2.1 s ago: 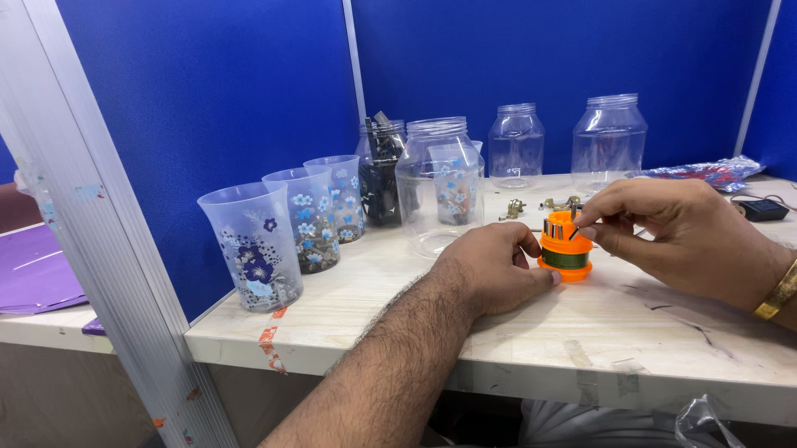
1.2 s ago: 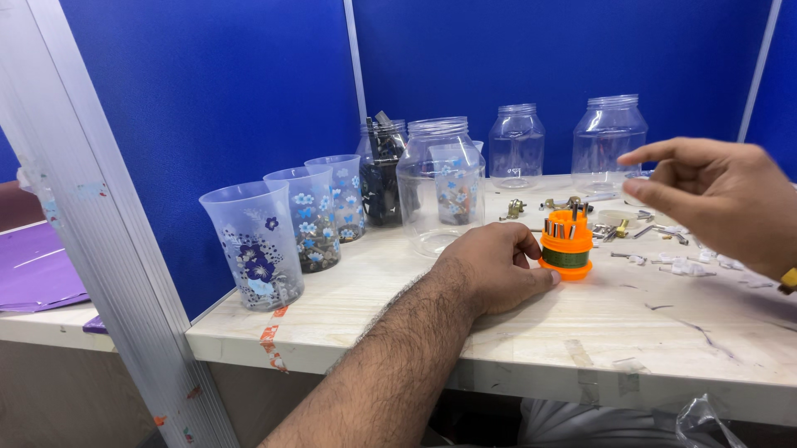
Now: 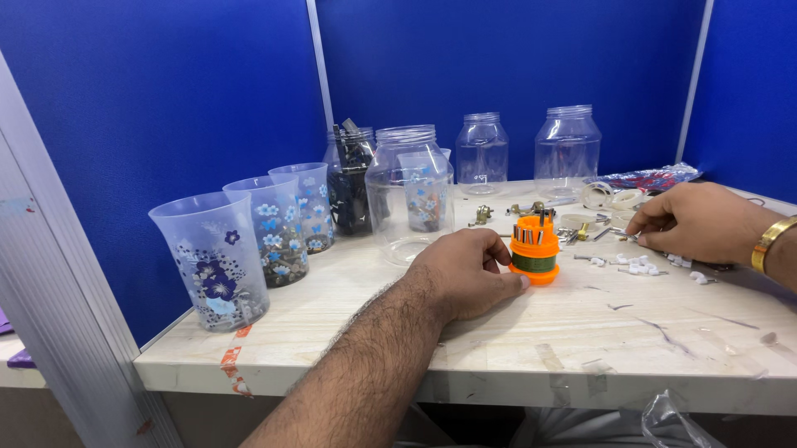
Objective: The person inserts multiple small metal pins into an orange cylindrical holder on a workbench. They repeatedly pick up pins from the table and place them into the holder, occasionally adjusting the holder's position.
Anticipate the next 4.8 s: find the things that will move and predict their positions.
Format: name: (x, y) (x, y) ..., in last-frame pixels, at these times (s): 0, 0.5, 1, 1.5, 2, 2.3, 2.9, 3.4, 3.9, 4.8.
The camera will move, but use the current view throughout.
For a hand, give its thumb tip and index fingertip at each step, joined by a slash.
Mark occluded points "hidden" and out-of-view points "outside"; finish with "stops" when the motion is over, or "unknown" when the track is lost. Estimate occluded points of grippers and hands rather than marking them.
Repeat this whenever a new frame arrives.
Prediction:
orange bit holder with green band: (534, 253) (535, 253) (536, 253) (536, 252) (543, 252) (550, 251) (552, 254) (556, 257) (556, 256) (565, 257)
short silver metal pin: (630, 238) (627, 238) (607, 216) (596, 205) (580, 226) (579, 218) stops
left hand: (524, 286)/(501, 269) (525, 286)/(501, 270) (526, 287)/(502, 268) (526, 285)/(502, 268) (571, 291)/(512, 239) (572, 275)/(508, 240) (554, 280)/(526, 243) (555, 286)/(528, 245) (555, 286)/(525, 249) (549, 291)/(522, 270)
right hand: (642, 242)/(636, 236) (639, 238)/(653, 238) (615, 222)/(626, 223) (608, 213)/(599, 210) (591, 226)/(573, 220) (593, 222)/(577, 216) (592, 223)/(584, 216) (592, 223)/(582, 216) (586, 227)/(572, 222) (588, 222)/(572, 218)

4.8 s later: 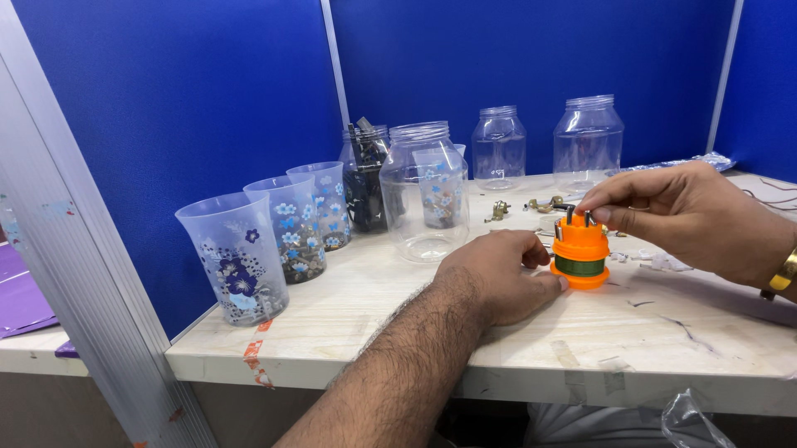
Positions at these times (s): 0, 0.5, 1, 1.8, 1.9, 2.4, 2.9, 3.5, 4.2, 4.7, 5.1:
short silver metal pin: (592, 217) (595, 217) (587, 205) (591, 222) (591, 222) (591, 224) (591, 223) (649, 304) (644, 303) (640, 302) (564, 209)
left hand: (565, 288)/(536, 267) (564, 289)/(536, 260) (565, 289)/(542, 258) (578, 270)/(545, 234) (581, 267)/(549, 233) (569, 260)/(571, 246) (572, 260)/(577, 244) (573, 273)/(577, 244) (672, 337)/(707, 337) (624, 296)/(645, 298) (554, 220)/(561, 213)
right hand: (604, 218)/(588, 214) (609, 208)/(601, 205) (615, 203)/(612, 196) (610, 216)/(607, 208) (610, 214)/(610, 209) (610, 213)/(617, 211) (611, 215)/(600, 206) (599, 219)/(589, 214) (596, 214)/(587, 209) (603, 226)/(592, 207) (583, 274)/(579, 203)

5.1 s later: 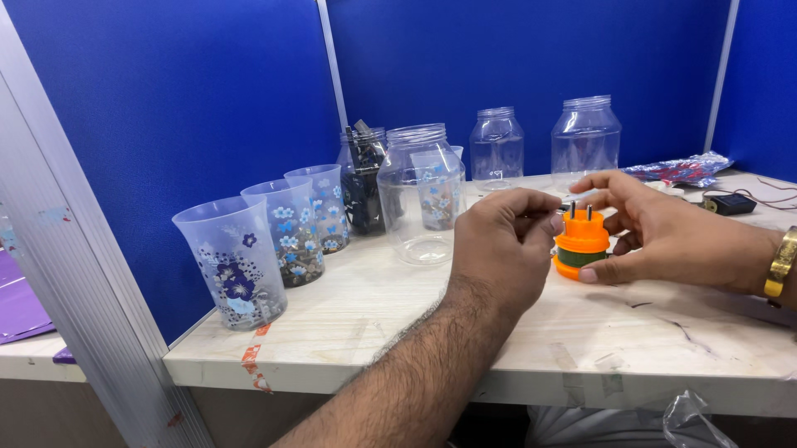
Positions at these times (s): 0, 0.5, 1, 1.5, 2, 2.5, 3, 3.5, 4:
orange bit holder with green band: (582, 246) (577, 260) (580, 263) (580, 263) (581, 263) (586, 265) (583, 266) (579, 256) (585, 262)
short silver metal pin: (563, 208) (575, 220) hidden hidden hidden hidden hidden (596, 208) (593, 222)
left hand: (552, 219)/(560, 211) (566, 219)/(571, 219) (564, 227)/(579, 228) (558, 221)/(573, 223) (558, 231)/(577, 230) (575, 221)/(590, 214) (574, 217)/(584, 218) (613, 278)/(559, 191) (611, 286)/(572, 216)
right hand: (582, 272)/(578, 201) (584, 291)/(563, 234) (584, 293)/(563, 238) (585, 295)/(568, 240) (584, 293)/(569, 242) (595, 268)/(575, 227) (603, 228)/(581, 219) (607, 216)/(596, 208) (606, 219)/(587, 223)

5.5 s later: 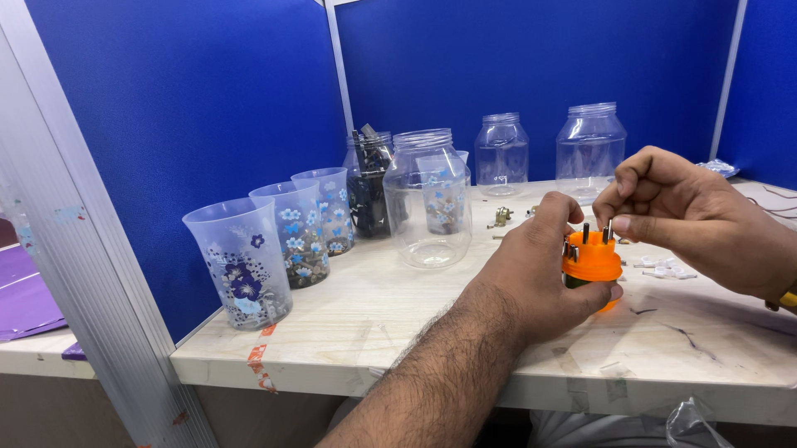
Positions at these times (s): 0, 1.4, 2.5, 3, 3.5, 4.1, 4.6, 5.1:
orange bit holder with green band: (592, 269) (590, 269) (591, 270) (584, 268) (574, 259) (568, 269) stops
short silver metal pin: (610, 229) (611, 233) (610, 230) (621, 189) (605, 213) (575, 215) hidden hidden
left hand: (619, 293)/(578, 220) (618, 295)/(580, 245) (617, 294)/(581, 236) (605, 289)/(570, 225) (606, 262)/(585, 207) (565, 225)/(565, 225) (552, 229)/(547, 231) (287, 193)/(293, 194)
right hand: (622, 224)/(616, 200) (625, 232)/(634, 212) (623, 243)/(621, 232) (641, 194)/(638, 188) (631, 208)/(616, 198) (616, 232)/(598, 222) (604, 250)/(593, 240) (606, 235)/(597, 227)

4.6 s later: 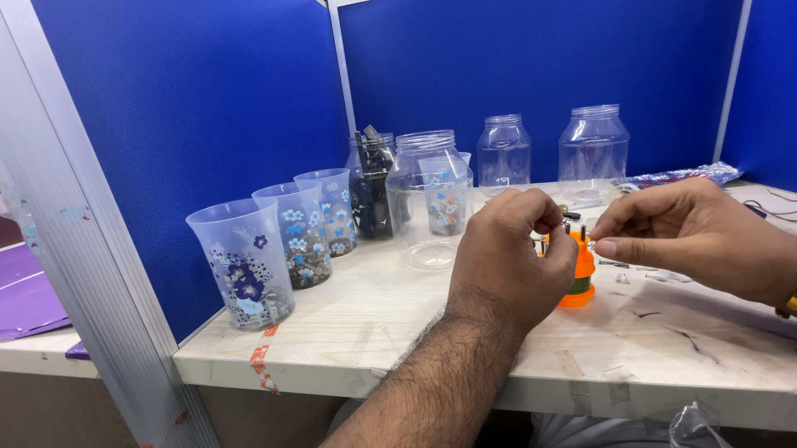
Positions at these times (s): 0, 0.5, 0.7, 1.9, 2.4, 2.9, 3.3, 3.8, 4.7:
orange bit holder with green band: (575, 271) (575, 271) (575, 271) (568, 268) (544, 263) stops
left hand: (557, 230)/(552, 233) (294, 194)/(299, 195) (228, 196)/(232, 202) (582, 290)/(493, 230) (561, 285)/(522, 266) stops
right hand: (609, 251)/(598, 242) (611, 236)/(602, 229) (612, 237)/(604, 230) (694, 168)/(699, 165) (704, 244)/(719, 244) (658, 254)/(653, 249) (617, 252)/(597, 244) (643, 236)/(627, 227) (638, 218)/(648, 227)

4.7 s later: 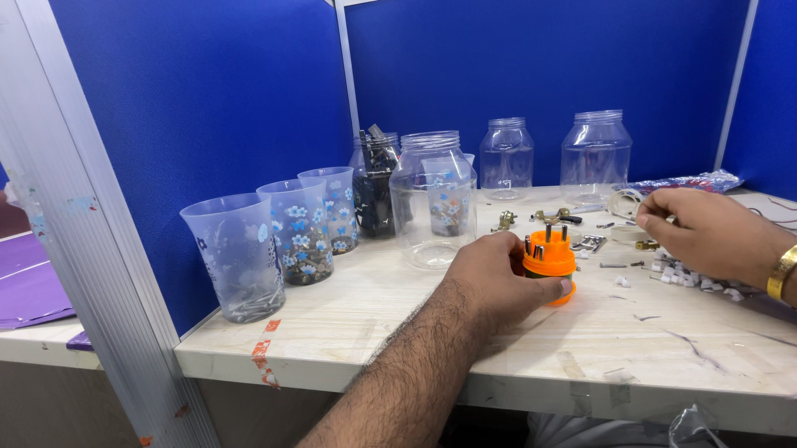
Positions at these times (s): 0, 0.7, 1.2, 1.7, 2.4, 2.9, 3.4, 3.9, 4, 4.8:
thin metal nail: (669, 219) (494, 142) (462, 150) hidden hidden hidden hidden hidden hidden hidden
thin metal nail: hidden hidden hidden hidden hidden (585, 246) (565, 205) (557, 204) (556, 209) (485, 136)
right hand: (642, 222)/(652, 232) (515, 146)/(514, 143) (470, 143)/(468, 139) (471, 157)/(462, 148) (602, 248)/(597, 241) (592, 250)/(601, 252) (566, 207)/(563, 208) (555, 204)/(560, 201) (551, 200)/(560, 196) (503, 138)/(510, 136)

